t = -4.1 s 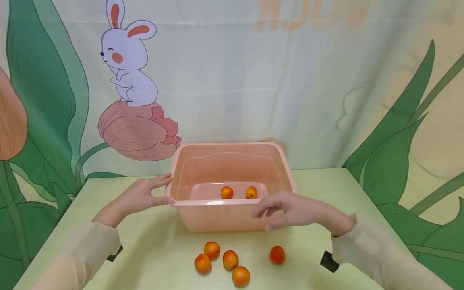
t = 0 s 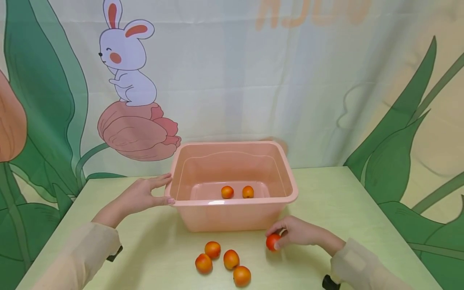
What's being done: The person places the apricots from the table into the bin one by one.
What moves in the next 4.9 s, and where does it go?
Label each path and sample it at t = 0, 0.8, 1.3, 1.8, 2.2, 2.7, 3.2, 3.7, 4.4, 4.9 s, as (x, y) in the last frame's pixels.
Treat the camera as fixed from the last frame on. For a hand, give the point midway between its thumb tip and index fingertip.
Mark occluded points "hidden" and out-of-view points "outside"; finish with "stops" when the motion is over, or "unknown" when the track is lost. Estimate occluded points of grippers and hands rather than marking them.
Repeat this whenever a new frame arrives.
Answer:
red-orange apricot: (273, 242) (269, 233) (264, 233) (258, 223) (253, 210) (247, 195) (239, 180) (236, 169) (235, 161) (237, 158)
right hand: (267, 234) (262, 227) (257, 226) (252, 216) (247, 205) (242, 192) (237, 178) (233, 167) (231, 160) (233, 157)

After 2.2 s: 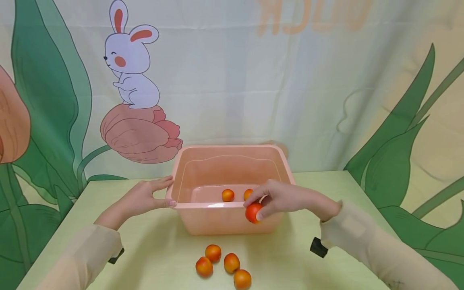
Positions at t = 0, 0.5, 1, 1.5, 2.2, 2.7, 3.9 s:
red-orange apricot: (254, 213) (249, 197) (241, 181) (238, 170) (237, 163) (238, 160) (237, 170)
right hand: (249, 208) (244, 195) (238, 181) (235, 170) (233, 162) (234, 160) (233, 169)

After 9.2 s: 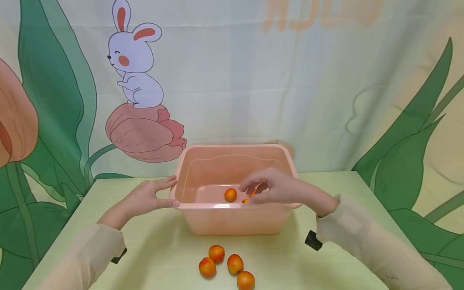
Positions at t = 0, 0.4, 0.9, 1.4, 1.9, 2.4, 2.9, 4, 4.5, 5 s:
yellow-orange apricot: (246, 280) (246, 280) (246, 280) (246, 280) (246, 280) (246, 280) (246, 285) (246, 287) (245, 280) (244, 267)
right hand: (244, 194) (242, 209) (240, 227) (240, 246) (239, 259) (239, 266) (241, 273) (242, 278) (242, 270) (240, 258)

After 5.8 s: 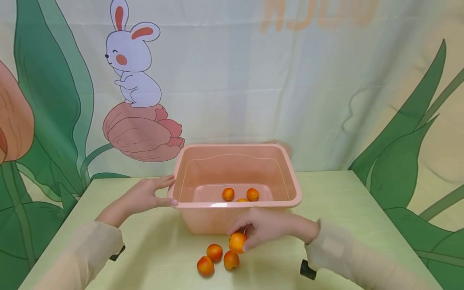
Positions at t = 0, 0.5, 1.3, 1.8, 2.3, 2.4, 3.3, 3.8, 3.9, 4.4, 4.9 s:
yellow-orange apricot: (239, 242) (237, 226) (238, 198) (234, 184) (234, 172) (234, 170) (239, 164) (235, 165) (235, 167) (236, 176) (236, 180)
right hand: (235, 235) (235, 220) (235, 194) (232, 183) (233, 172) (233, 170) (236, 164) (233, 164) (234, 165) (235, 173) (233, 179)

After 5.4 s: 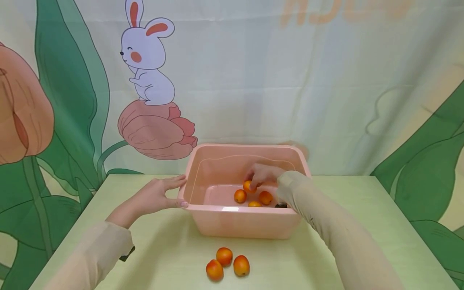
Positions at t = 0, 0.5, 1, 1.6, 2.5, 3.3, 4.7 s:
yellow-orange apricot: (249, 186) (249, 188) (252, 191) (249, 204) stops
right hand: (247, 182) (246, 183) (249, 186) (248, 184) (244, 156) (245, 149) (254, 199)

